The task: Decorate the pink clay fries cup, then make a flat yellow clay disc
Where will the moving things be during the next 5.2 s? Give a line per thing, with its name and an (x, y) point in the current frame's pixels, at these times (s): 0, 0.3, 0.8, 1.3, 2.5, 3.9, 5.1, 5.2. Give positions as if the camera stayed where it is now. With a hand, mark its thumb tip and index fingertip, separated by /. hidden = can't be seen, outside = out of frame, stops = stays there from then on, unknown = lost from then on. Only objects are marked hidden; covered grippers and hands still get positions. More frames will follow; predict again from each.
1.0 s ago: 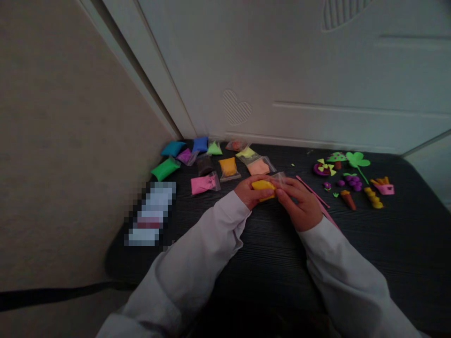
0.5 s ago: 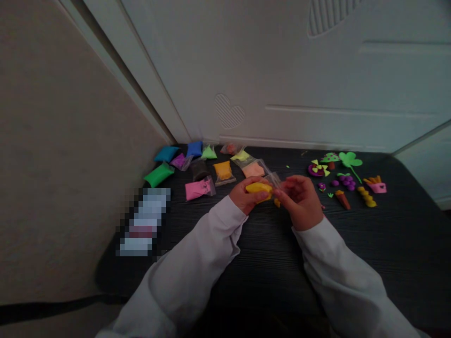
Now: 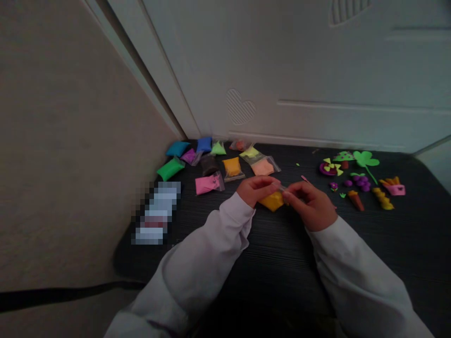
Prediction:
plastic bag of yellow clay: (272, 198) (271, 200) (274, 203) (273, 198) (277, 199) (233, 151) stops
small piece of yellow clay: hidden hidden hidden hidden hidden (271, 192) (265, 182) (273, 183)
left hand: (277, 188)/(278, 182) (278, 187)/(278, 186) (282, 192)/(281, 191) (278, 187)/(277, 186) (281, 194)/(282, 186) (276, 184)/(274, 186) (265, 169)/(264, 188) (272, 176)/(274, 183)
right hand: (286, 194)/(287, 194) (282, 196)/(281, 194) (284, 196)/(283, 197) (284, 194)/(284, 199) (289, 190)/(286, 191) (284, 197)/(281, 182) stops

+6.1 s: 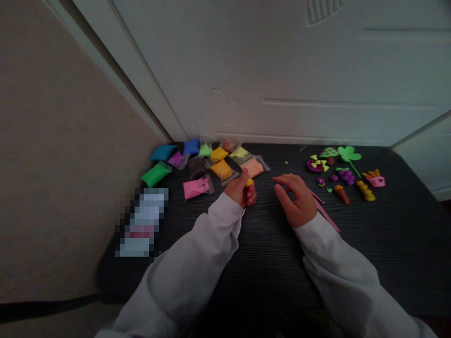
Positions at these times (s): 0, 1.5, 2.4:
small piece of yellow clay: (250, 182) (260, 184) (267, 187)
left hand: (247, 166)/(251, 189) (264, 188)/(264, 179) (259, 185)/(270, 175)

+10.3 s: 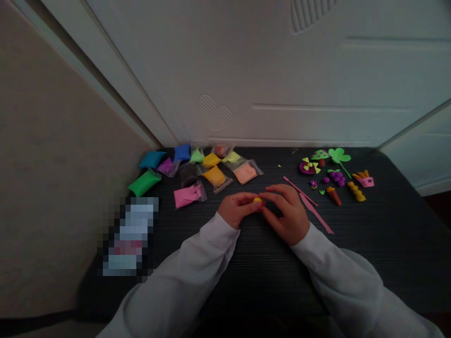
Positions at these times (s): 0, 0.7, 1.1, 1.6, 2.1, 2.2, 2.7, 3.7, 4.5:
small piece of yellow clay: (257, 200) (260, 201) (259, 206) (258, 209) (259, 210) (259, 210) (258, 209) (264, 201) (261, 198)
left hand: (261, 205)/(261, 198) (261, 204)/(262, 198) (250, 193)/(253, 190) (247, 188)/(250, 192) (247, 188)/(250, 192) (247, 189)/(250, 192) (247, 189)/(251, 192) (257, 197)/(259, 193) (259, 201)/(260, 197)
right hand: (265, 208)/(261, 196) (266, 208)/(261, 196) (263, 213)/(260, 202) (267, 205)/(271, 203) (253, 212)/(274, 214) (253, 213)/(274, 214) (252, 212)/(274, 214) (260, 205)/(261, 203) (265, 201)/(263, 193)

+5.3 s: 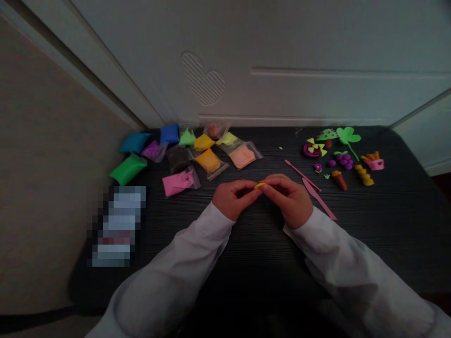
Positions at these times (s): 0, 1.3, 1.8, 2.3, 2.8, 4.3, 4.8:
left hand: (262, 194)/(262, 187) (262, 195)/(263, 186) (258, 188)/(256, 183) (255, 184)/(253, 181) (260, 189)/(257, 185) (257, 186)/(256, 182) (254, 185)/(253, 177)

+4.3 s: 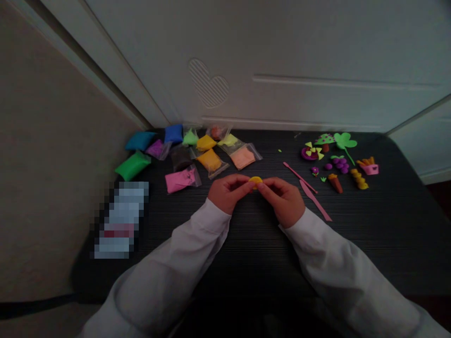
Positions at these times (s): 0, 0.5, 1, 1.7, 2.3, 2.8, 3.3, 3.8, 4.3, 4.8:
right hand: (260, 186)/(256, 185) (258, 189)/(256, 185) (260, 187)/(259, 184) (258, 189)/(257, 184) (260, 187)/(259, 185) (261, 186)/(259, 183) (261, 187)/(259, 181) (280, 183)/(277, 176) (363, 179)/(372, 173) (358, 186)/(362, 185)

